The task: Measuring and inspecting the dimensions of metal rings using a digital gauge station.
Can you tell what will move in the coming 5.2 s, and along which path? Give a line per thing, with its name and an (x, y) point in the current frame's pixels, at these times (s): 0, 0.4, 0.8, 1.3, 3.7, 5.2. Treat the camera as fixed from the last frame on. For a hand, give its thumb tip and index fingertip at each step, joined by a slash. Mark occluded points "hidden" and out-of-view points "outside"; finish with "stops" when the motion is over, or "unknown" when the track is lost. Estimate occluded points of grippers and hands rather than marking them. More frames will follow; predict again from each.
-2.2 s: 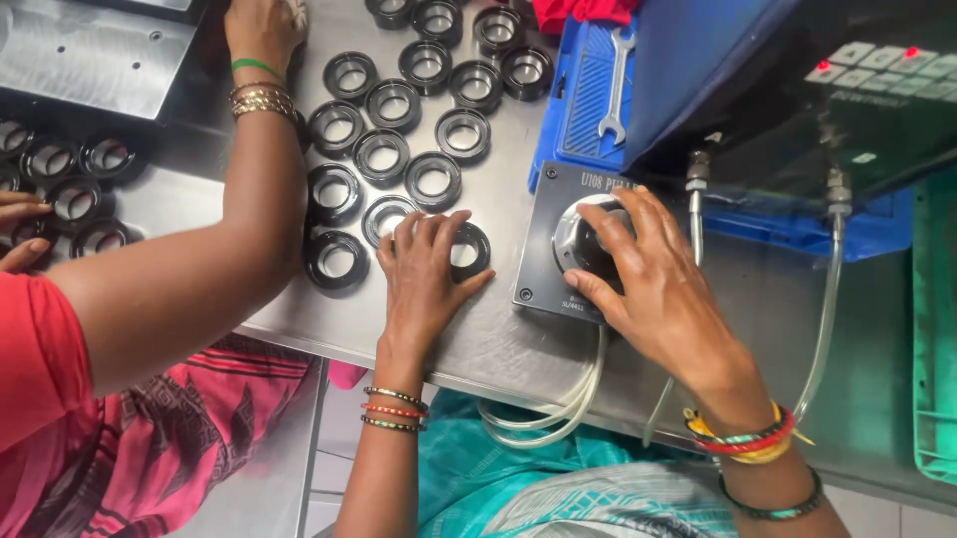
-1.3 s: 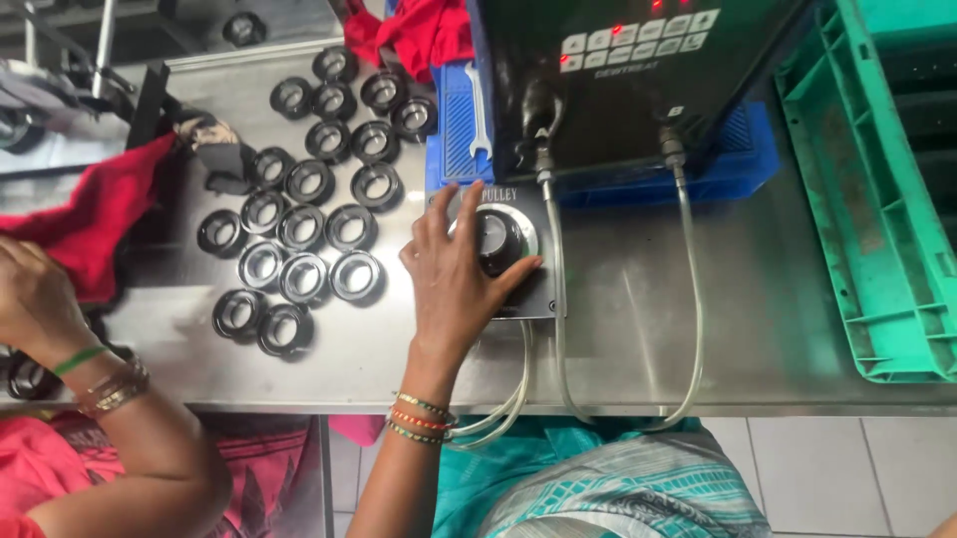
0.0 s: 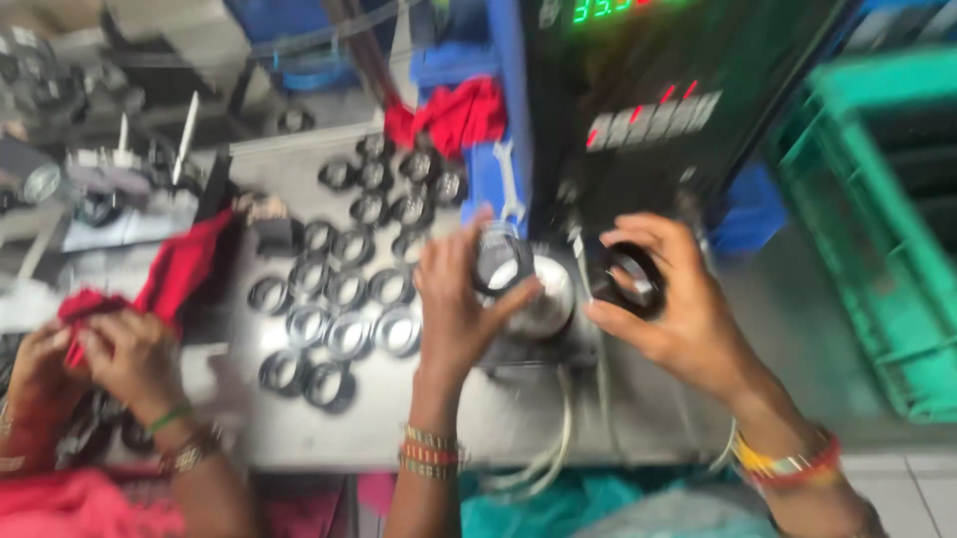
black metal ring: (501, 262) (413, 379) (380, 373) (398, 360) stops
black metal ring: (628, 279) (526, 300) (540, 300) (550, 301) (522, 246) (466, 274)
left hand: (539, 297)/(491, 222) (447, 393)/(399, 345) (401, 400)/(394, 346) (441, 372)/(438, 340) (563, 278)/(510, 201) (590, 291)/(540, 226)
right hand: (591, 311)/(624, 223) (494, 332)/(493, 246) (524, 332)/(521, 274) outside unknown

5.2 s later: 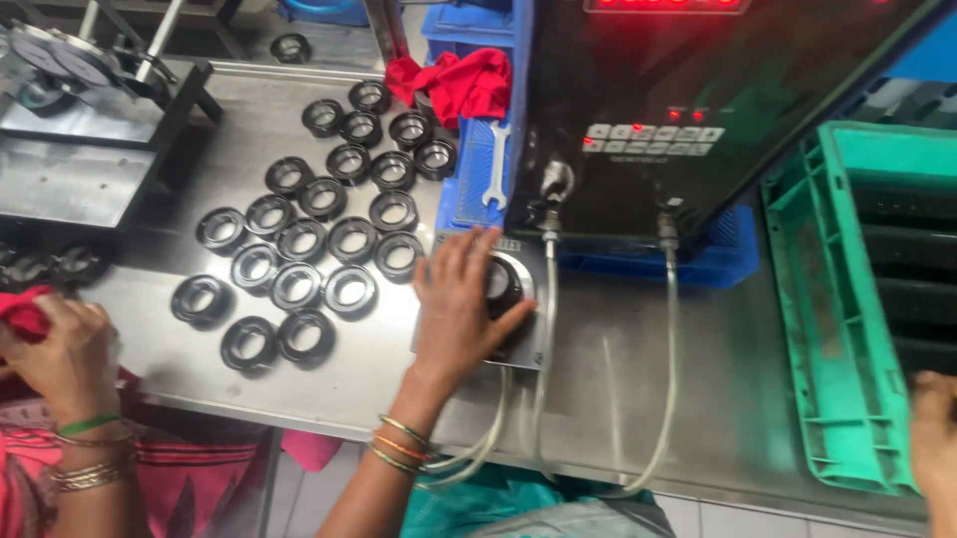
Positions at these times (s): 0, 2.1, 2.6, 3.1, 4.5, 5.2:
black metal ring: (496, 284) (375, 346) (399, 296) (383, 231) (360, 228) (360, 228)
black metal ring: hidden hidden hidden hidden outside (534, 283)
left hand: (529, 303)/(491, 229) (441, 345)/(402, 282) (439, 312)/(431, 265) (373, 273)/(401, 232) (420, 330)/(439, 314) (428, 341)/(447, 327)

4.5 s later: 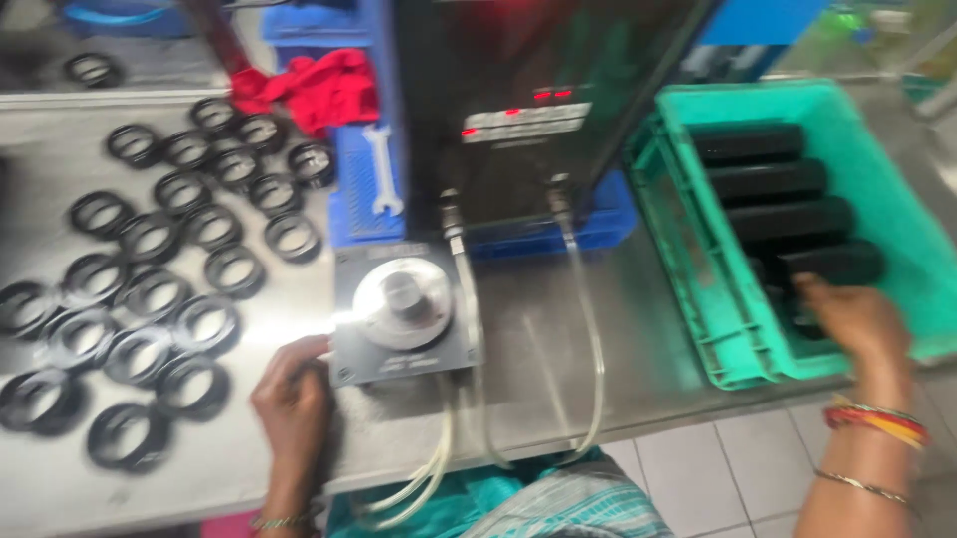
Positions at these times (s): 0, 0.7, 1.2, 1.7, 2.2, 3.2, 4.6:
black metal ring: (804, 303) (419, 285) (404, 281) (413, 279) (383, 321) (374, 314) (234, 302)
black metal ring: hidden hidden hidden hidden hidden (807, 256) (379, 289)
left hand: (305, 369)/(323, 345) (318, 378)/(336, 357) (311, 358)/(326, 336) (320, 346)/(335, 325) (407, 345)/(359, 294) (411, 345)/(356, 265) (264, 309)/(253, 280)
right hand: (804, 279)/(817, 308) (379, 333)/(388, 243) (368, 331)/(371, 256) (787, 247)/(797, 221) (769, 302)/(803, 283) (797, 255)/(798, 230) (749, 234)/(754, 228)

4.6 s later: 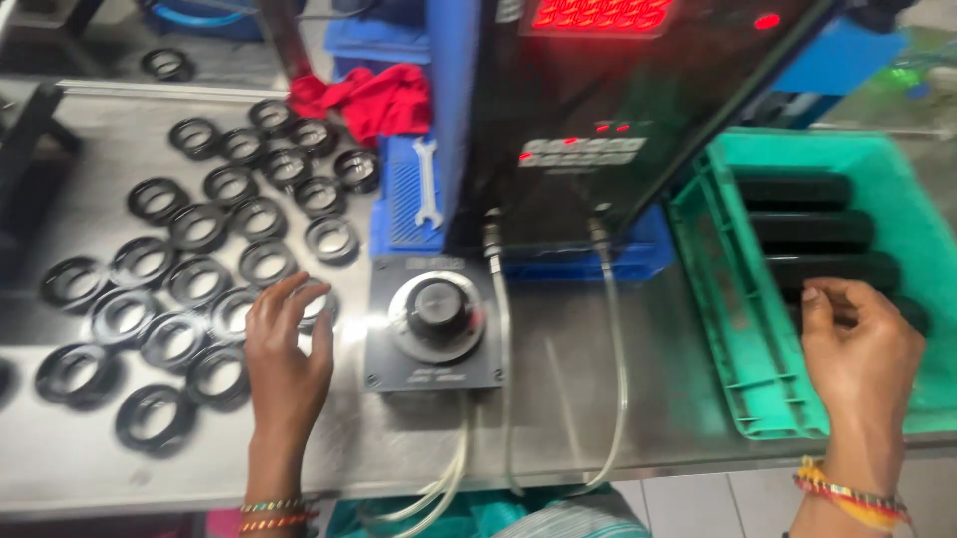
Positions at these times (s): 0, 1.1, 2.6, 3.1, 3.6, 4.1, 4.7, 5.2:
black metal ring: (309, 306) (328, 296) stops
black metal ring: (437, 309) (429, 325) (303, 338) (294, 348) stops
black metal ring: hidden (788, 317) (456, 305) (454, 305) (432, 317) (457, 304) (315, 397) (299, 411)
black metal ring: hidden hidden hidden hidden (790, 295) (799, 281) (462, 319) (455, 316)
left hand: (331, 316)/(326, 288) (453, 343)/(408, 284) (301, 370)/(302, 319) (463, 329)/(437, 280) (393, 339)/(327, 262) (486, 336)/(453, 252) (360, 408)/(301, 339) (304, 426)/(309, 356)
right hand: (797, 295)/(801, 290) (781, 304)/(786, 322) (566, 299)/(571, 267) (773, 303)/(769, 302) (805, 288)/(795, 293) (826, 291)/(810, 270) (437, 361)/(447, 264) (548, 307)/(555, 262)

